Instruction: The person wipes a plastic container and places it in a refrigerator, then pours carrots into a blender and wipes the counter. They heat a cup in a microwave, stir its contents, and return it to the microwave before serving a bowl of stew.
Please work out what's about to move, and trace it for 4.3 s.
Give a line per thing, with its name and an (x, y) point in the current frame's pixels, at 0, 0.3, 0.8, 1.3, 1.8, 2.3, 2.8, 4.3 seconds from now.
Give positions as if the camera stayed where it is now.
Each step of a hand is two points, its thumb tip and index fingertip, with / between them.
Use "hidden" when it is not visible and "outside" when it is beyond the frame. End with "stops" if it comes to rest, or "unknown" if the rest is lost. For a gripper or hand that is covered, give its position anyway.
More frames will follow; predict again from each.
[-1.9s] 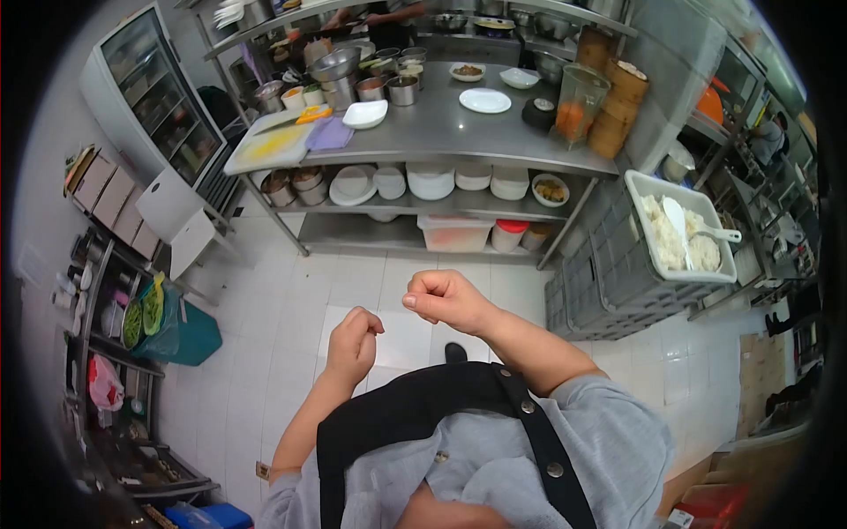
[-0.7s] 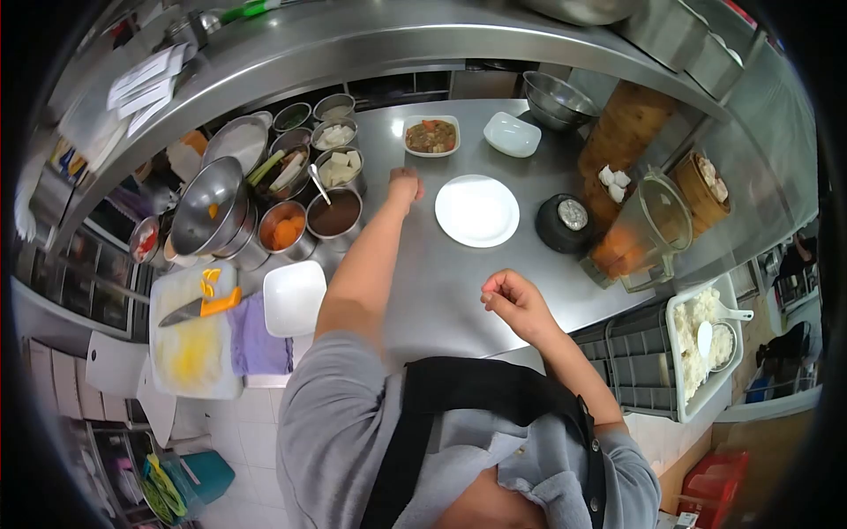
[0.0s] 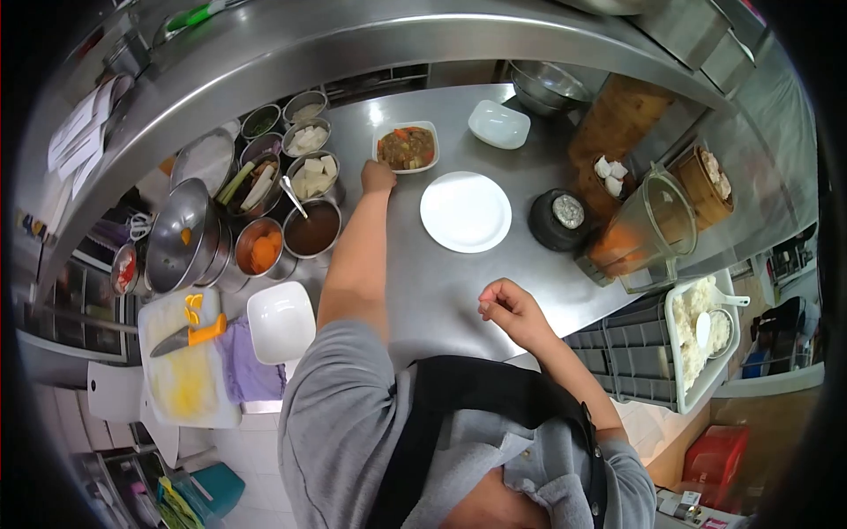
square white bowl of stew: (405, 148) (391, 201) (424, 364) (380, 521) outside outside hidden hidden
left hand: (385, 160)/(383, 169) (369, 218)/(369, 225) (391, 380)/(393, 377) outside/(376, 521) outside outside unknown
right hand: (483, 307)/(483, 303) (456, 331)/(453, 325) (458, 378)/(451, 370) (411, 506)/(405, 497) outside outside unknown

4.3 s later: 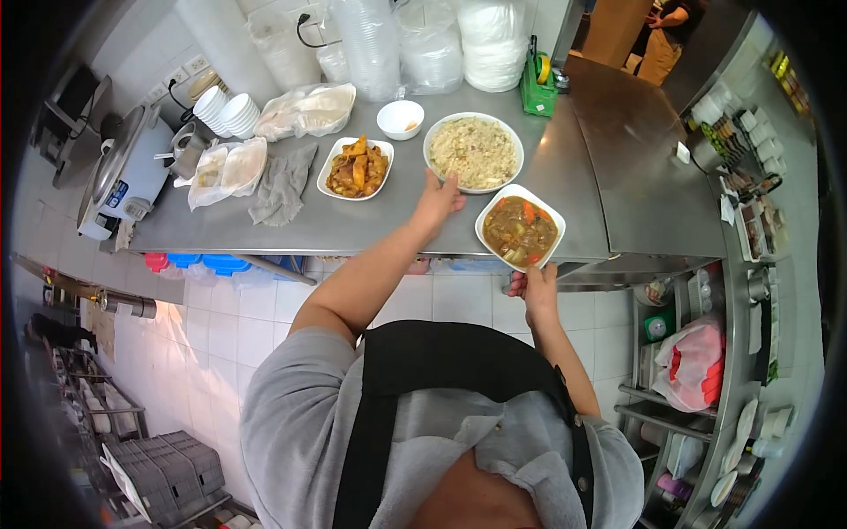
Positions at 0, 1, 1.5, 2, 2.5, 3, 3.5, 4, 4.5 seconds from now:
square white bowl of stew: (520, 229) (446, 174) (446, 174) hidden hidden hidden hidden hidden hidden
round plate of fried rice: (472, 152) (503, 131) (503, 131) hidden hidden hidden hidden hidden hidden
left hand: (454, 173)/(433, 170) (334, 328)/(338, 321) (213, 440)/(214, 434) (212, 496)/(221, 500) (205, 517)/(209, 521) outside outside outside outside
right hand: (531, 266)/(530, 262) (381, 245)/(380, 237) (193, 406)/(192, 406) (177, 479)/(181, 476) (189, 516)/(188, 512) outside outside outside outside

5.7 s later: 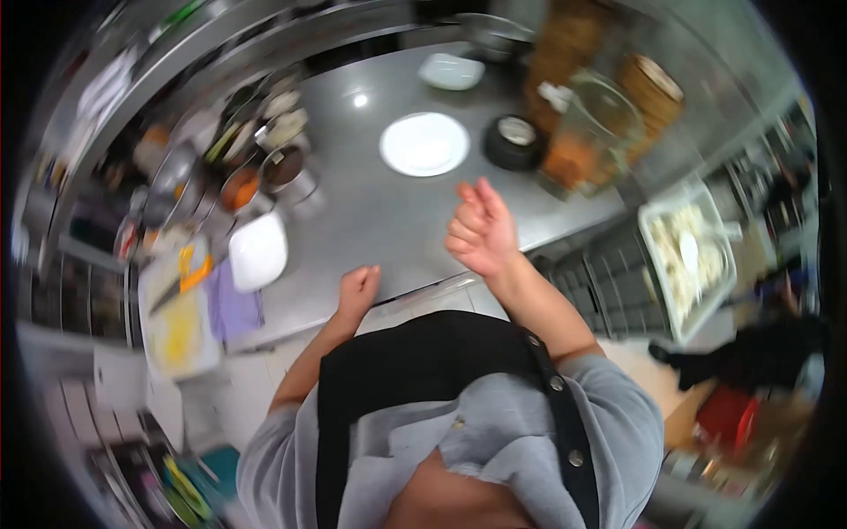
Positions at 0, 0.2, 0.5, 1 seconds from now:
left hand: (377, 268)/(366, 285) (361, 286)/(353, 294) (224, 318)/(219, 313) (222, 297)/(218, 287)
right hand: (484, 180)/(472, 196) (376, 242)/(358, 252) (258, 344)/(248, 324) (237, 319)/(241, 314)

